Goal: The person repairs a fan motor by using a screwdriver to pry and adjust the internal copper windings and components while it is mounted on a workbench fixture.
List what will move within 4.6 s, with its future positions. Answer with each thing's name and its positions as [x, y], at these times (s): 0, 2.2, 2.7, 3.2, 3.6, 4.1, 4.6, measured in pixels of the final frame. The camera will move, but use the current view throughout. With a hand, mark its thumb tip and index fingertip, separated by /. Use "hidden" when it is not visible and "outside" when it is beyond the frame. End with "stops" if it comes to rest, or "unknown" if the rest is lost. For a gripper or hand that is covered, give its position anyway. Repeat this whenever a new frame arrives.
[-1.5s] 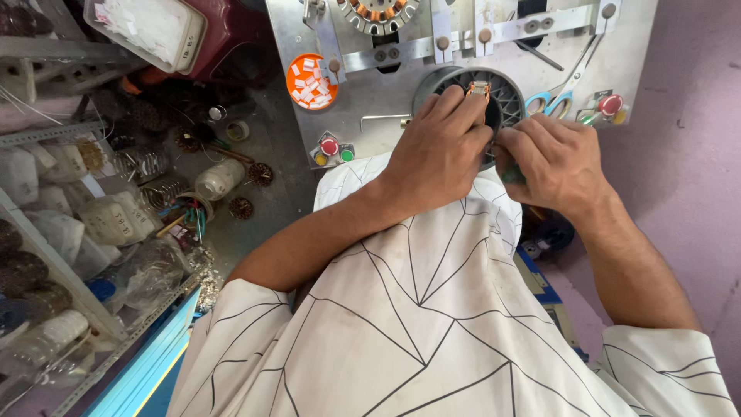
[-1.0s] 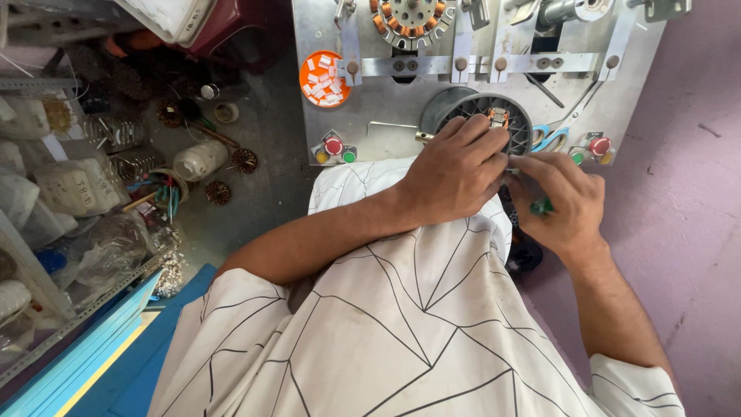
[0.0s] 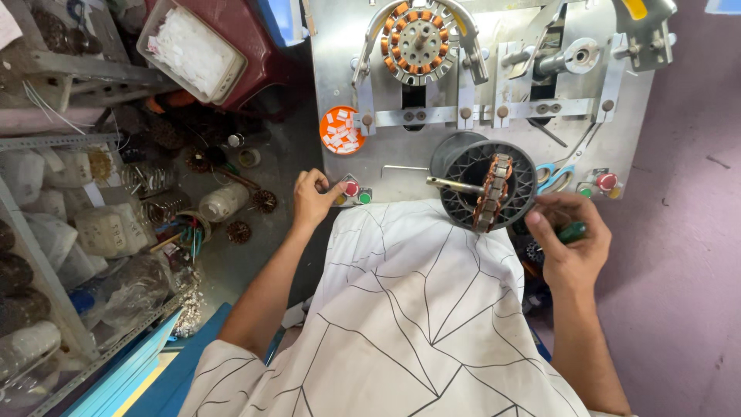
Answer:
green-handled screwdriver: [567, 233] hidden hidden outside [445, 18] [482, 13] [487, 7]
left hand: [349, 181]/[325, 183] [406, 25]/[401, 14] [382, 40]/[382, 45] [424, 86]/[428, 30] [423, 87]/[418, 33] [379, 194]/[358, 180] [375, 199]/[363, 185]

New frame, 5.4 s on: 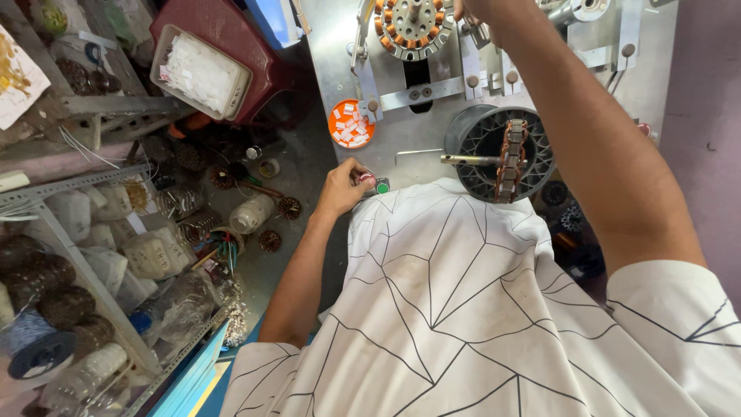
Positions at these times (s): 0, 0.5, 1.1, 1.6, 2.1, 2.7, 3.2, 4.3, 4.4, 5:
green-handled screwdriver: [508, 4] [564, 37] [492, 74] [337, 27] [345, 28] [363, 46] [364, 41] [379, 57] [383, 58] [370, 67]
left hand: [373, 182]/[363, 173] [370, 180]/[360, 174] [380, 143]/[365, 128] outside [377, 13]/[379, 6] [378, 22]/[380, 17] [373, 31]/[375, 26] [368, 45]/[370, 41] [370, 44]/[369, 40] [368, 34]/[370, 35]
right hand: outside/[462, 22] [519, 31]/[507, 33] [484, 76]/[481, 44] [330, 58]/[328, 20] [329, 57]/[330, 19] [341, 59]/[351, 32] [341, 50]/[357, 26] [356, 62]/[377, 46] [360, 61]/[379, 47] [347, 73]/[368, 56]

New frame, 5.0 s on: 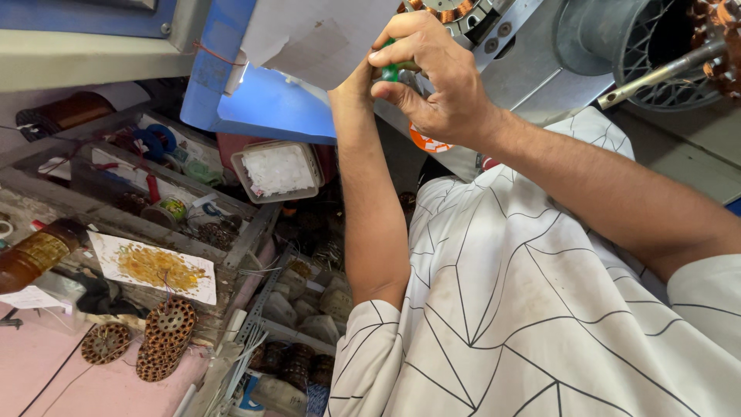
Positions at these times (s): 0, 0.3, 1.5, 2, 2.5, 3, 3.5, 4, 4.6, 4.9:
green-handled screwdriver: [390, 67] [377, 58] [535, 196] [677, 34] outside outside outside outside outside outside
left hand: [367, 4]/[370, 2] [364, 6]/[369, 7] outside outside outside [441, 121]/[431, 136] [469, 141]/[447, 139] [476, 150]/[448, 150] [471, 151]/[449, 149] [500, 115]/[477, 118]
right hand: [371, 96]/[380, 58] [363, 77]/[377, 53] [603, 231]/[568, 214] [736, 46]/outside outside outside outside outside outside outside

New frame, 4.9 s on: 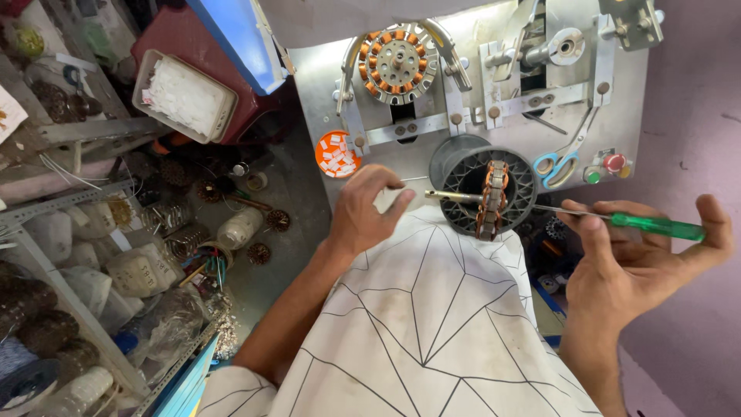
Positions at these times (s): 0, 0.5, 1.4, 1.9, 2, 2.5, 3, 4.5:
green-handled screwdriver: [619, 219] [599, 256] [618, 281] [596, 259] [594, 256] [572, 255] [555, 260] [541, 233]
copper-wound fan stator with long shaft: [492, 200] [497, 202] [478, 219] [478, 219] [478, 219] [484, 211] [501, 214] [517, 218]
left hand: [410, 196]/[396, 188] [514, 259]/[525, 156] [428, 86]/[338, 68] [411, 103]/[344, 79] [418, 141]/[364, 104] [489, 244]/[502, 164] [488, 221]/[506, 174] [481, 205]/[490, 181]
right hand: [594, 222]/[697, 210] [566, 250]/[677, 264] [586, 274]/[696, 285] [565, 256]/[673, 260] [561, 255]/[671, 262] [544, 246]/[646, 267] [531, 238]/[603, 272] [524, 230]/[555, 234]

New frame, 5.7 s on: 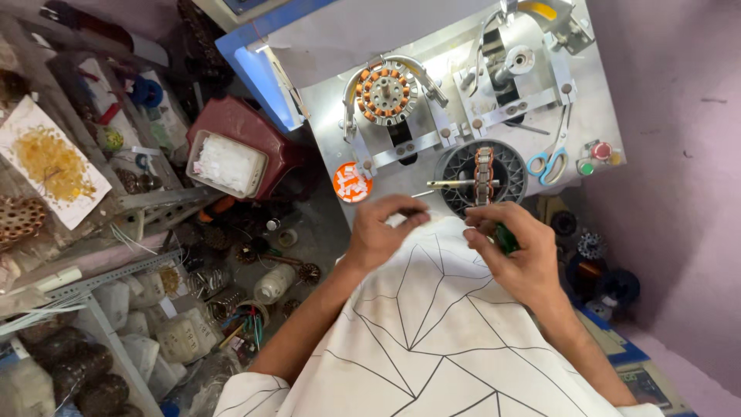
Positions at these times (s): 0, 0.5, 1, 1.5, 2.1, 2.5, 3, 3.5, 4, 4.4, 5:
green-handled screwdriver: [502, 235] [484, 234] [504, 221] [502, 224] [493, 214] [509, 191] [514, 184] [557, 180] [529, 206] [514, 215] [505, 211]
copper-wound fan stator with long shaft: [484, 177] [484, 177] [484, 177] [455, 171] [453, 166] [447, 172] [440, 178] [442, 177] [460, 175] [464, 174] [466, 171]
small white insulation piece: hidden [444, 224] [468, 204] [475, 195] [475, 193] [477, 195] hidden hidden hidden hidden hidden
left hand: [424, 218]/[421, 208] [437, 227]/[435, 219] [451, 210]/[448, 191] [462, 203]/[477, 176] [465, 194]/[477, 176] [462, 196]/[476, 173] [459, 205]/[470, 174] [458, 201]/[467, 162] [478, 218]/[468, 149] [477, 222]/[479, 155] [460, 199]/[475, 174]
right hand: [470, 231]/[474, 215] [450, 231]/[453, 219] [477, 206]/[483, 197] [479, 200]/[484, 193] [480, 200]/[480, 192] [483, 202]/[487, 192] [475, 193]/[481, 185] [563, 170]/[593, 151] [506, 198]/[565, 206] [490, 205]/[538, 224] [484, 197]/[516, 213]

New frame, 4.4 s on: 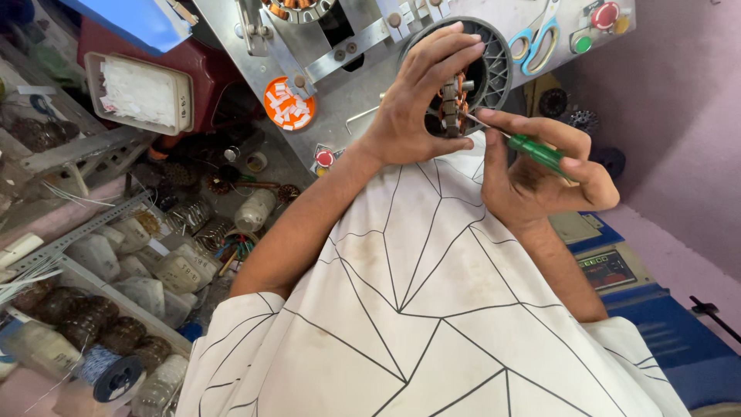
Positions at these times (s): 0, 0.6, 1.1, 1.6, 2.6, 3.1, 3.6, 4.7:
green-handled screwdriver: [521, 142] [510, 139] [538, 89] [528, 122] [612, 135] [526, 166] [507, 156] hidden
small white insulation piece: hidden hidden hidden hidden hidden [463, 157] [464, 148] [473, 104]
left hand: [471, 147]/[473, 54] [448, 121]/[468, 84] [447, 105]/[467, 74] [419, 103]/[410, 71] [308, 103]/[299, 105] [455, 168]/[450, 143] [456, 149]/[455, 136] [461, 105]/[479, 79]
right hand: [489, 128]/[556, 157] [481, 118]/[526, 144] [501, 84]/[577, 81] [498, 115]/[568, 113] [650, 96]/[634, 85] [472, 153]/[483, 147] [474, 143]/[476, 138] [475, 109]/[480, 105]

